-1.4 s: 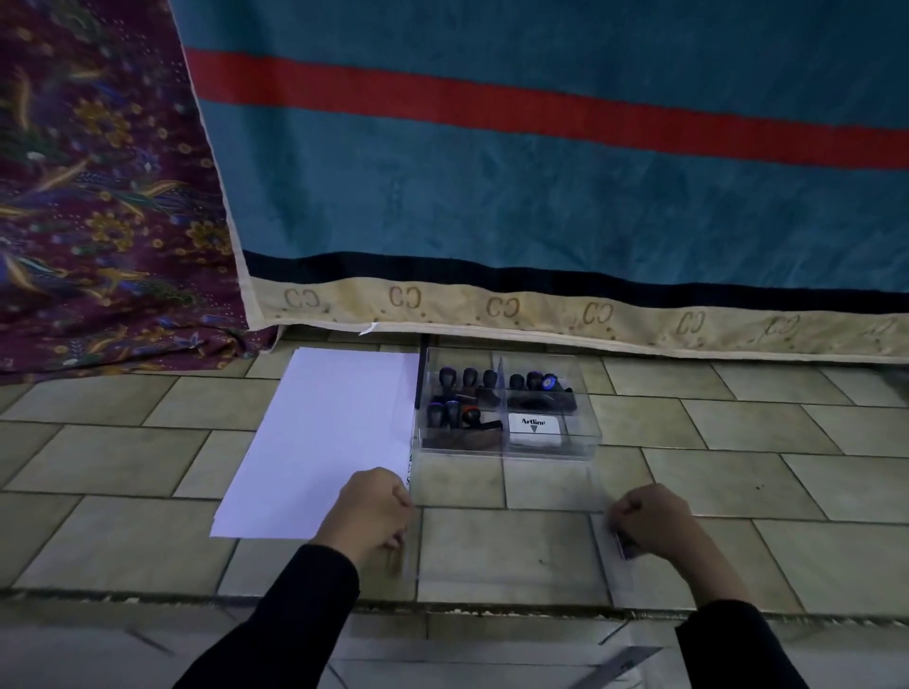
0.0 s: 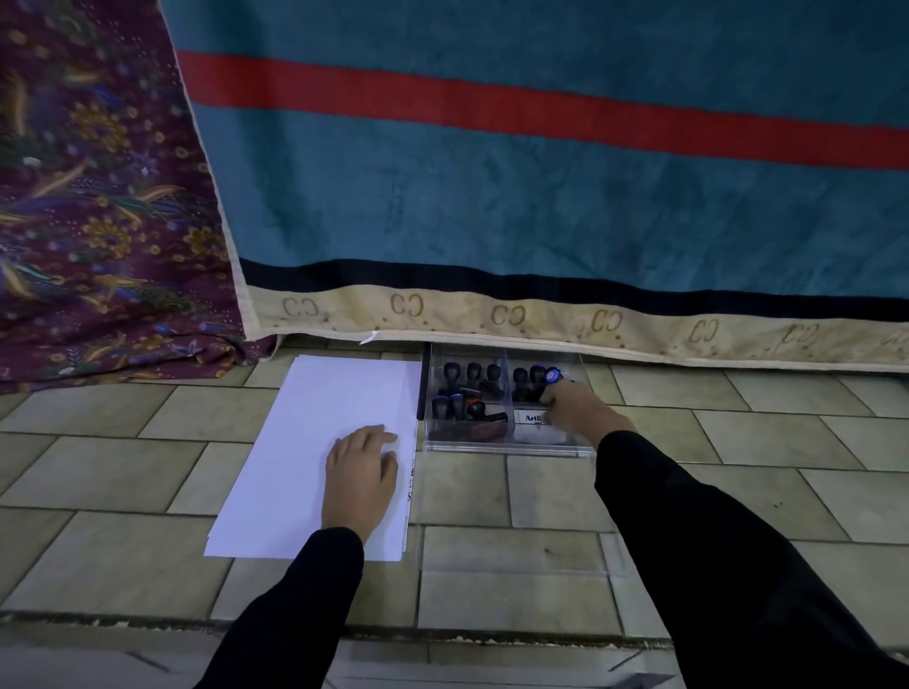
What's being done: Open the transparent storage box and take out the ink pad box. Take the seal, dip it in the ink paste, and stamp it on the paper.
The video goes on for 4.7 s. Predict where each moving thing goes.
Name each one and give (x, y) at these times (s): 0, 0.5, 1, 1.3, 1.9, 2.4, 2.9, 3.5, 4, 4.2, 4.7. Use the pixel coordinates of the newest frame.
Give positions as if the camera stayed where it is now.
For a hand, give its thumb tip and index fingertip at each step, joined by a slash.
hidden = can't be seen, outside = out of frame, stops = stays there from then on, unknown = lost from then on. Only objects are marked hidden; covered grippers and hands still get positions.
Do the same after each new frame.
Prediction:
white-lidded Artline ink pad: (538, 423) (537, 372) (455, 494) (455, 499) (454, 493) (448, 497) (448, 498) (447, 499) (445, 501) stops
red-topped stamp: (479, 418) (479, 418) (479, 418) (479, 418) (479, 418) (479, 418) (481, 408) (484, 397) (448, 448) (439, 486) (436, 491)
left hand: (385, 456)/(393, 439) (380, 426)/(380, 410) (442, 528)/(434, 468) (444, 517)/(436, 473) (446, 517)/(426, 444) (451, 524)/(421, 432) (454, 522)/(431, 441) stops
right hand: (545, 414)/(543, 404) (547, 374)/(550, 363) (466, 475)/(462, 469) (455, 494)/(457, 464) (476, 442)/(466, 440) (488, 432)/(481, 436) (480, 403)/(474, 404) (484, 381)/(487, 374) (458, 440)/(456, 412) (449, 476)/(445, 449) (448, 478)/(443, 455)

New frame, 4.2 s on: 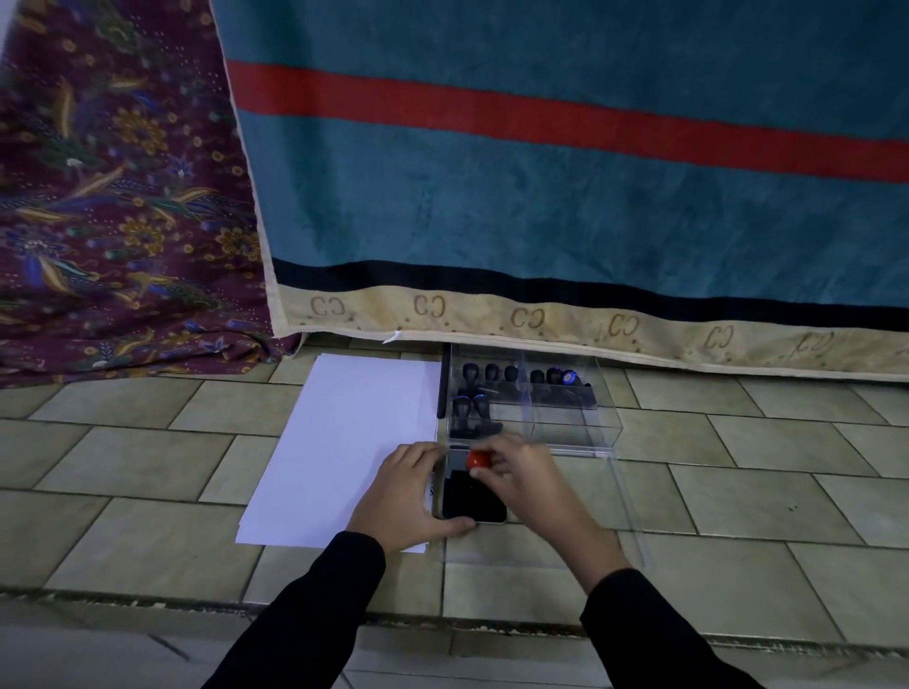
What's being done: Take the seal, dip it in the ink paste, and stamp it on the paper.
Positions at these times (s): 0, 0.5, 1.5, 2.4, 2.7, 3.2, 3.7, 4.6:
red-topped stamp: (477, 473) (476, 478) (475, 493) (417, 486) (395, 500) (397, 512) (398, 512) (582, 384)
left hand: (477, 517)/(451, 442) (477, 516)/(451, 443) (440, 464)/(450, 451) (341, 442)/(340, 418) (346, 455)/(336, 427) stops
right hand: (473, 471)/(469, 445) (472, 473)/(467, 451) (469, 498)/(469, 475) (415, 481)/(415, 454) (391, 495)/(392, 468) (388, 509)/(390, 482) (390, 513)/(391, 489) (587, 372)/(595, 361)

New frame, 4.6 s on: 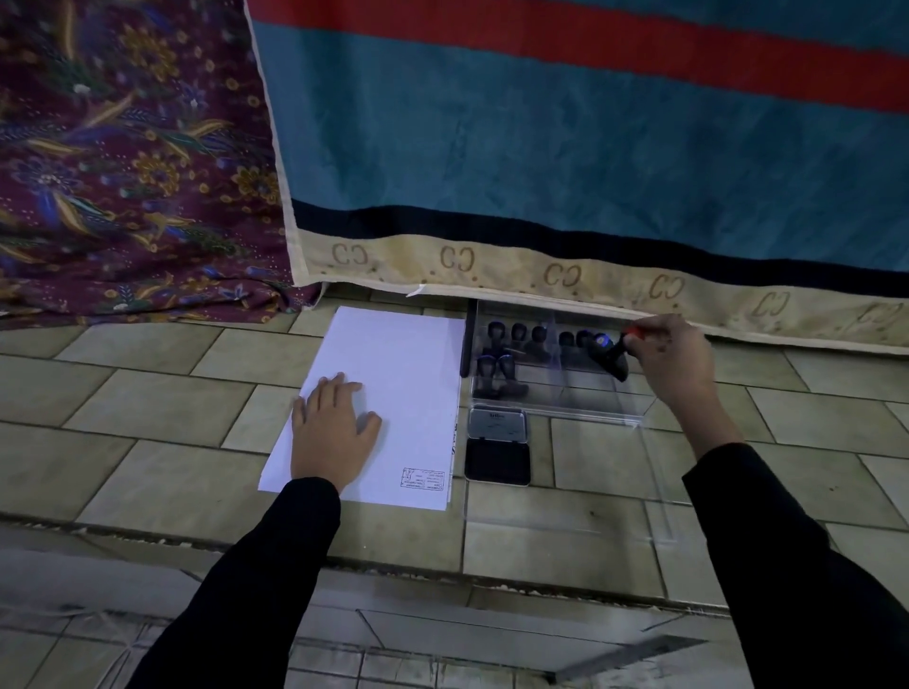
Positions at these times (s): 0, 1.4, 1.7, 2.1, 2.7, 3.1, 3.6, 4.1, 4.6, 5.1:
red-topped stamp: (621, 348) hidden hidden (590, 388) stops
blue-topped stamp: (510, 375) (516, 360) (512, 380) (504, 450) (502, 452) (441, 440) (426, 447) (427, 453) (526, 354) (631, 357)
left hand: (367, 413)/(355, 385) (359, 383)/(353, 364) (478, 459)/(467, 394) (488, 481)/(474, 405) (461, 432)/(454, 384) (393, 404)/(384, 379) stops
right hand: (625, 336)/(634, 324) (513, 354)/(516, 337) (507, 382)/(509, 361) (497, 450)/(499, 433) (494, 453)/(497, 435) (443, 433)/(434, 411) (425, 438)/(416, 417) (430, 446)/(419, 432) (533, 355)/(533, 328) (639, 347)/(629, 336)

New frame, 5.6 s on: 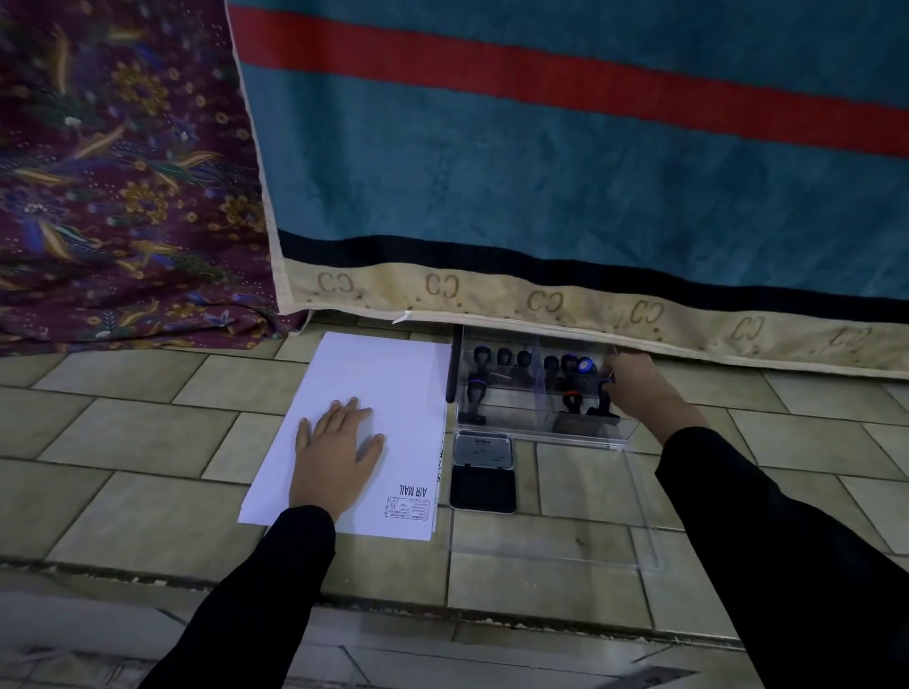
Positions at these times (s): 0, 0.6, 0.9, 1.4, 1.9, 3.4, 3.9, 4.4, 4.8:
purple-topped stamp: (474, 401) (474, 401) (475, 397) (488, 375) (490, 474) (415, 464) (414, 468) (436, 433) (604, 372)
left hand: (375, 432)/(368, 406) (375, 432)/(368, 406) (361, 427)/(364, 404) (388, 425)/(394, 405) (478, 514)/(465, 448) (372, 428)/(368, 405) stops
right hand: (613, 382)/(610, 376) (536, 372)/(530, 373) (478, 387)/(477, 379) (486, 371)/(487, 348) (484, 472)/(481, 444) (412, 460)/(403, 435) (414, 463)/(408, 444) (436, 436)/(434, 408) (607, 369)/(607, 356)

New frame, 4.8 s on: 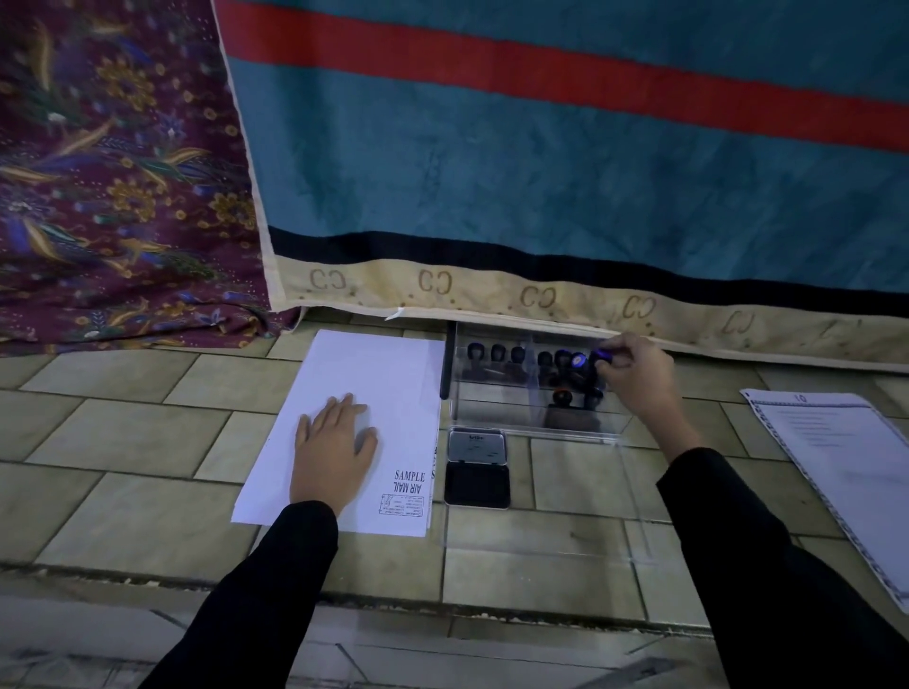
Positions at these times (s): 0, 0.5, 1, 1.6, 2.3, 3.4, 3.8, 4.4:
purple-topped stamp: (596, 367) (596, 386) (592, 388) hidden hidden (588, 395) stops
purple-topped stamp: (476, 357) (476, 357) (476, 357) (477, 354) (476, 356) (483, 414) (482, 471) (481, 473)
left hand: (366, 428)/(362, 405) (365, 427)/(362, 405) (366, 428)/(363, 404) (366, 426)/(364, 404) (365, 426)/(363, 403) (364, 412)/(375, 395) (470, 504)/(457, 432) (470, 505)/(457, 440)
right hand: (600, 364)/(600, 351) (599, 385)/(596, 377) (599, 383)/(600, 377) (478, 343)/(481, 345) (481, 352)/(484, 347) (477, 413)/(483, 381) (471, 477)/(473, 446) (470, 475)/(478, 454)

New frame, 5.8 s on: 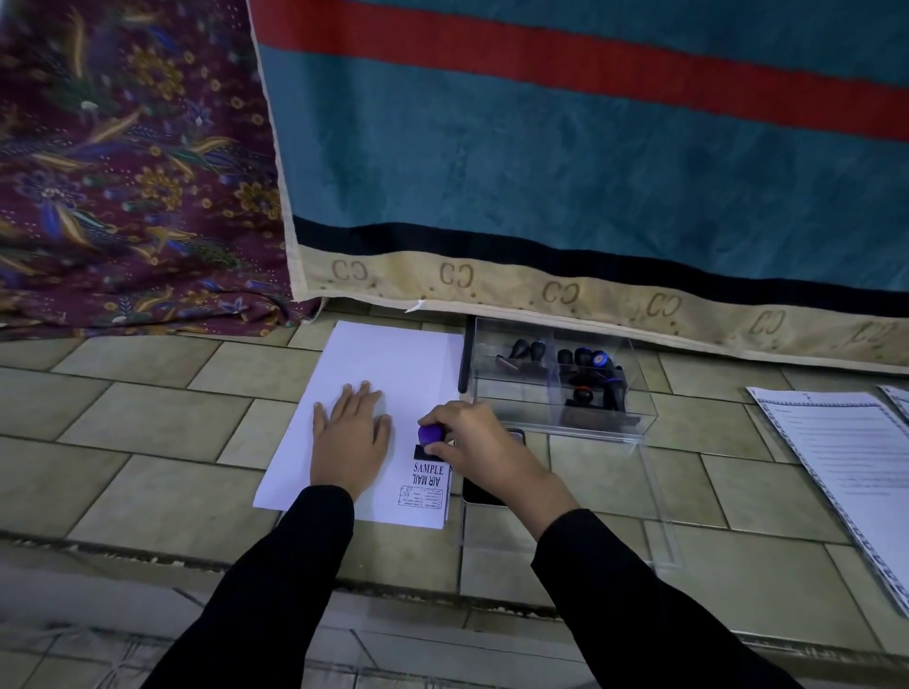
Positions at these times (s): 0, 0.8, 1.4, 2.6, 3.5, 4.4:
purple-topped stamp: (429, 442) (443, 409) (494, 391) stops
blue-topped stamp: (514, 354) (514, 354) hidden (503, 364) (510, 338) (499, 470)
left hand: (381, 413)/(377, 388) (381, 416)/(377, 391) (380, 414)/(376, 389) (379, 414)/(375, 389) (352, 397)/(357, 374) (491, 505)/(472, 429)
right hand: (427, 442)/(421, 419) (441, 415)/(442, 387) (495, 377)/(498, 369) (514, 347)/(520, 350) (520, 330)/(522, 325) (493, 465)/(488, 444)

